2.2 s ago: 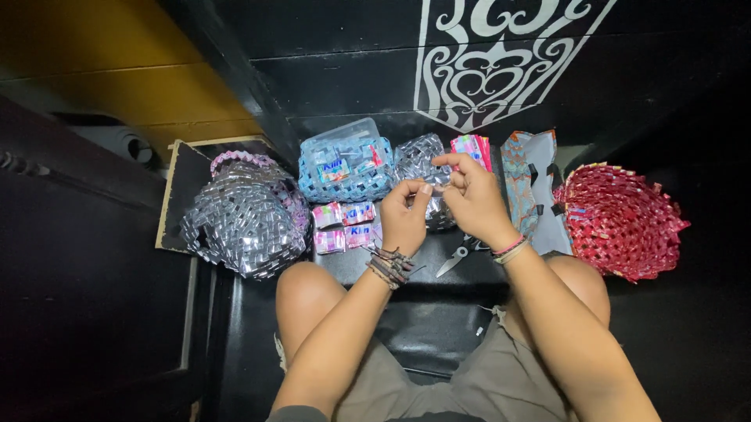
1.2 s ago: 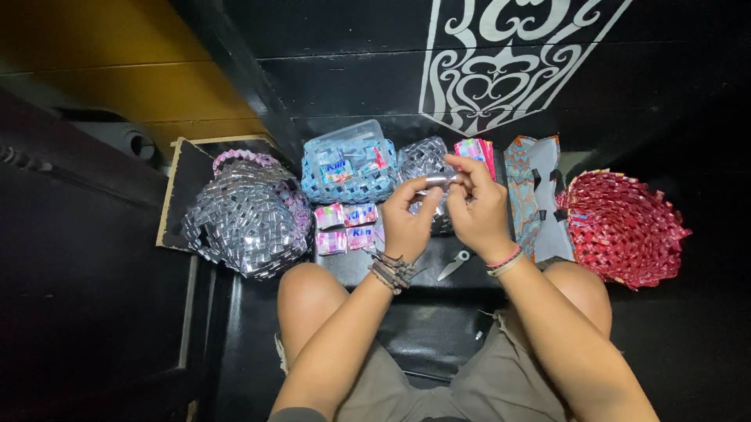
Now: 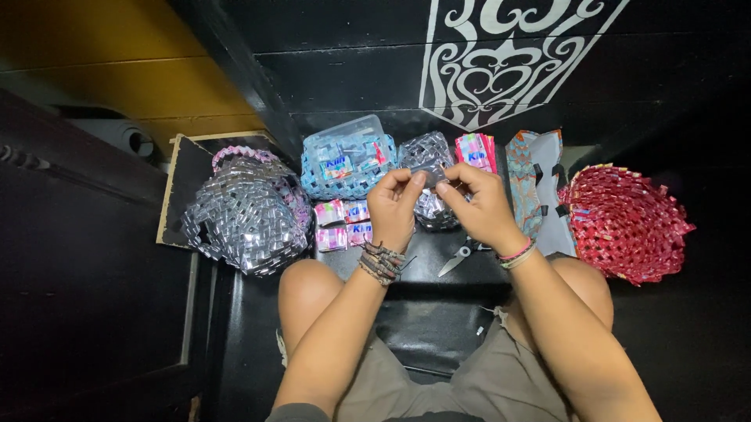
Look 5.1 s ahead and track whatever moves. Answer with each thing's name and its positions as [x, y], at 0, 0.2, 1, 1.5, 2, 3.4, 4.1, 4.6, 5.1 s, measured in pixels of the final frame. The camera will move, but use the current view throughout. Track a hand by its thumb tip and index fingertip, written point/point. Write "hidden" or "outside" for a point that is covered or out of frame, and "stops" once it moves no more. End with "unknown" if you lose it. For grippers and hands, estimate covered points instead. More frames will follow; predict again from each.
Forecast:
small silver foil wrapper piece: [427, 179] [434, 183] [437, 175] [435, 181] [437, 180] [439, 185] [440, 195] [436, 183] [435, 181]
left hand: [421, 176]/[420, 175] [423, 176]/[418, 159] [429, 179]/[431, 180] [426, 178]/[425, 174] [433, 181]/[435, 174] [429, 181]/[428, 176] [431, 184]/[437, 179] stops
right hand: [437, 185]/[435, 186] [443, 189]/[445, 191] [445, 184]/[448, 156] [445, 185]/[446, 173] [446, 194]/[447, 192] [449, 177]/[437, 166] [453, 192]/[441, 186] [448, 178]/[443, 178] [446, 177]/[444, 179]

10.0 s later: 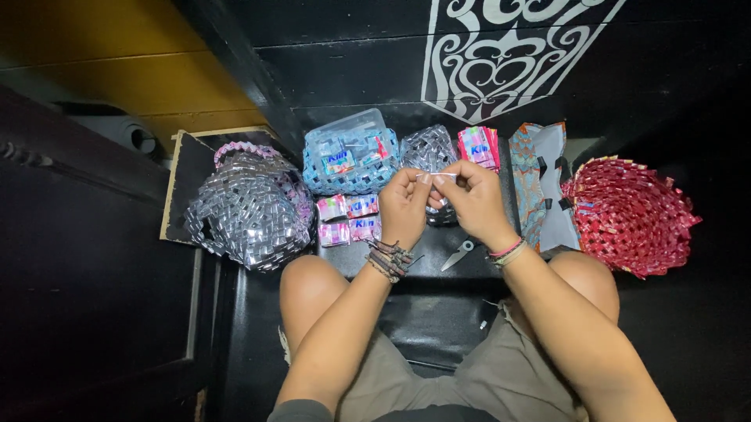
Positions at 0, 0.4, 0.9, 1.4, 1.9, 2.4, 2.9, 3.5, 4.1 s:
small silver foil wrapper piece: [435, 176] [431, 179] [428, 173] [435, 169] [436, 163] [423, 171] [427, 175] [428, 185] [439, 191]
left hand: [426, 175]/[431, 180] [426, 176]/[427, 181] [413, 165]/[421, 172] [427, 173]/[429, 164] [429, 177]/[433, 173] [416, 173]/[424, 175] [419, 174]/[426, 178] [431, 171]/[421, 161] [433, 179]/[425, 176]
right hand: [434, 179]/[436, 183] [435, 179]/[438, 189] [445, 167]/[433, 174] [453, 175]/[443, 155] [454, 170]/[455, 142] [436, 176]/[430, 163] [439, 180]/[442, 185] [430, 204]/[438, 182] [458, 192]/[453, 166]

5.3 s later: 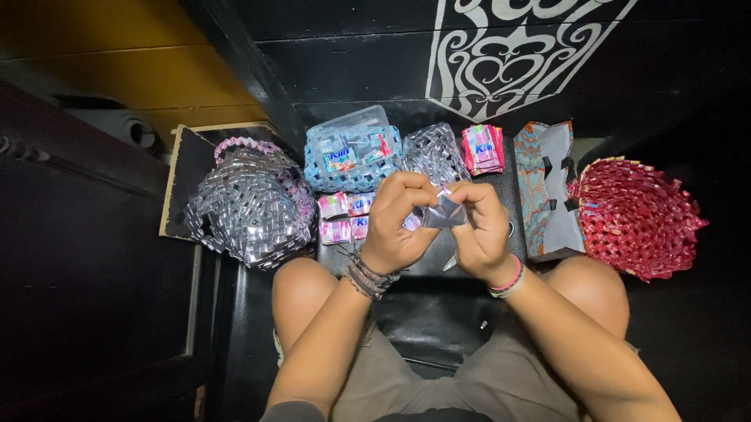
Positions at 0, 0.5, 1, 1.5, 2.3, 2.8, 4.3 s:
small silver foil wrapper piece: [444, 211] [443, 229] [445, 233] [441, 215] [430, 184] stops
left hand: [448, 206]/[438, 206] [453, 239]/[434, 225] [451, 242]/[438, 233] [438, 216]/[425, 219] [431, 189]/[434, 190] [430, 183]/[432, 182] [419, 178]/[421, 177]
right hand: [454, 210]/[452, 207] [449, 239]/[458, 228] [450, 246]/[461, 239] [447, 221]/[455, 229] [437, 191]/[441, 175] [437, 188]/[438, 183] [442, 179]/[440, 176]

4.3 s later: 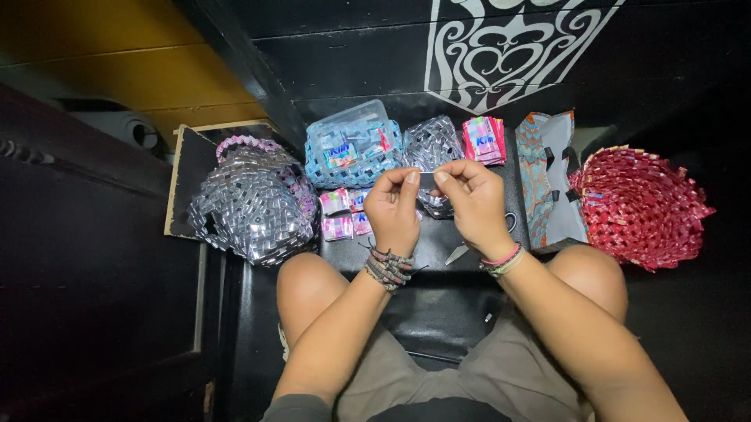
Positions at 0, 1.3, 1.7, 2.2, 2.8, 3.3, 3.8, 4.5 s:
small silver foil wrapper piece: [427, 179] [432, 166] [427, 171] [437, 179] [440, 189] [440, 194] [444, 191] [438, 178]
left hand: [416, 174]/[418, 173] [404, 166]/[417, 156] [426, 179]/[426, 172] [436, 186]/[433, 180] [423, 188]/[425, 182] [423, 191]/[424, 190] [430, 197]/[433, 191] [437, 179]/[434, 172]
right hand: [439, 175]/[437, 171] [450, 168]/[448, 162] [443, 177]/[443, 169] [445, 185]/[444, 174] [459, 185]/[454, 175] [460, 193]/[453, 195] [465, 183]/[446, 181] [445, 172]/[443, 174]

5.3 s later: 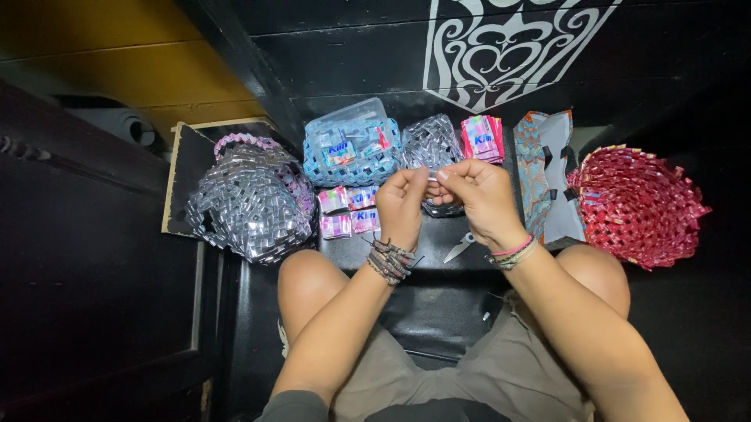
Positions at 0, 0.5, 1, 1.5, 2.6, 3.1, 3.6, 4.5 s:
small silver foil wrapper piece: [433, 177] [437, 173] [440, 177] [444, 186] [445, 195] [440, 191] [437, 189] [445, 185]
left hand: [424, 168]/[431, 179] [425, 165]/[429, 176] [433, 178]/[434, 170] [429, 188]/[431, 181] [439, 196]/[441, 209] [432, 195]/[435, 203] [419, 181]/[434, 201] [435, 184]/[437, 210]
right hand: [439, 171]/[439, 173] [441, 178]/[443, 163] [450, 179]/[447, 167] [464, 184]/[461, 179] [466, 185]/[453, 189] [447, 185]/[448, 192] [454, 177]/[453, 185] [455, 170]/[454, 180]

